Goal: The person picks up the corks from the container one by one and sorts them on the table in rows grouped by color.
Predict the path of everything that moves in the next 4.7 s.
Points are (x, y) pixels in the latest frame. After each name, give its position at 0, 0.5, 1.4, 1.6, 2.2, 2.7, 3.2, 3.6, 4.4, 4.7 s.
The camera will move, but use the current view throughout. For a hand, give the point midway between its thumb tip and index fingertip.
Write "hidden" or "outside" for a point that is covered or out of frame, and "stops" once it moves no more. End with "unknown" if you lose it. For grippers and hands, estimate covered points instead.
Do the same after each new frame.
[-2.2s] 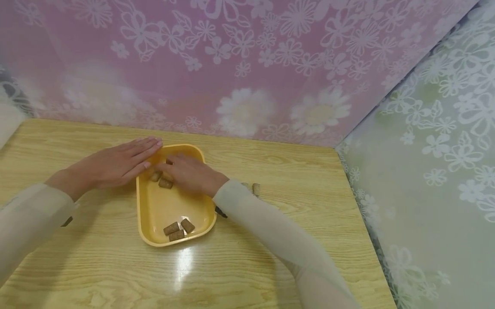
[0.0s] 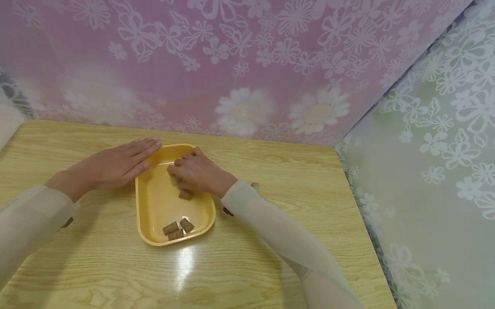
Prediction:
light tan cork: (176, 179) (179, 179) (198, 176) (208, 174) (241, 177) (267, 181) (268, 186) stops
dark brown cork: (186, 195) (185, 197) (183, 206) stops
right hand: (181, 180) (187, 179) (202, 179) (211, 178) (246, 180) (270, 183) (273, 186) (270, 188) stops

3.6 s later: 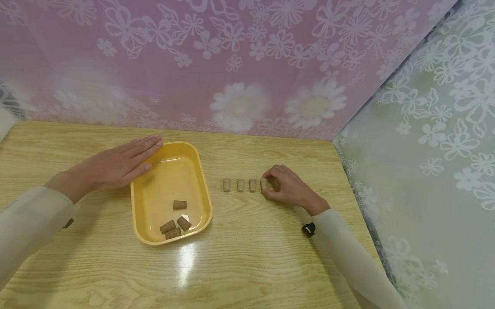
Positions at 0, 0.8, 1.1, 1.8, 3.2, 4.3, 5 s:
right hand: (268, 185) (267, 186) (269, 186) (269, 187) (244, 166) (188, 195) (181, 204)

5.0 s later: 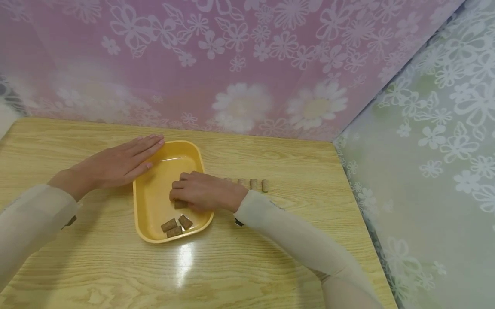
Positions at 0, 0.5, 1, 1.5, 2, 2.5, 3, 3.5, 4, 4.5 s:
dark brown cork: (181, 204) (179, 206) (181, 197) (200, 185) (219, 185) (229, 198) (229, 205) stops
right hand: (183, 202) (184, 203) (189, 198) (207, 187) (226, 188) (236, 199) (236, 206) stops

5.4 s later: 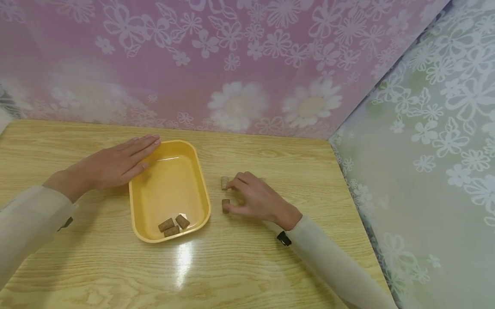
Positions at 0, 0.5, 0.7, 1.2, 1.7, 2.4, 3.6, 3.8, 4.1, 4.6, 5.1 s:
dark brown cork: (183, 221) (183, 221) (183, 221) (183, 221) (182, 221) (179, 212) (182, 211) (181, 211) (180, 211) (180, 206) (197, 195)
right hand: (231, 197) (217, 195) (209, 197) (193, 207) (187, 217) (189, 212) (191, 212) (191, 210) (189, 209) (189, 210) (204, 197)

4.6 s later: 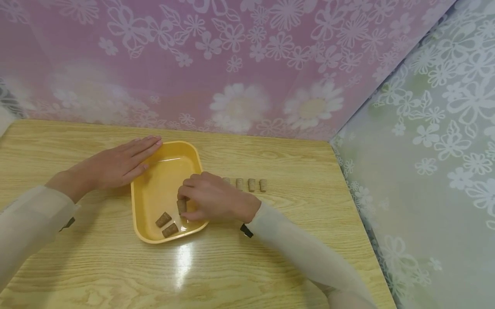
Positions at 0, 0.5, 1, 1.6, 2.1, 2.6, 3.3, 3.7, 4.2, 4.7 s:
dark brown cork: (182, 207) (199, 196) (221, 193) (238, 196) (242, 202) stops
right hand: (190, 210) (206, 198) (226, 195) (242, 199) (247, 204) (247, 208) stops

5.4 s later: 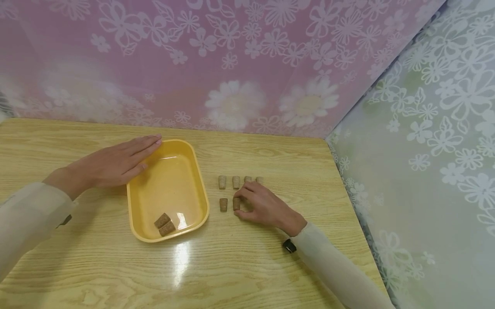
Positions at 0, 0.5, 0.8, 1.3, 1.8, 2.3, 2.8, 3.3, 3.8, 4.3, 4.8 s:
dark brown cork: (162, 221) (162, 221) (162, 221) (162, 221) (162, 221) (162, 221) (161, 221) (169, 212) (164, 211) stops
right hand: (240, 206) (247, 192) (238, 188) (200, 198) (183, 207) (172, 212) (171, 217) (176, 212) (179, 210) (174, 213) (171, 212)

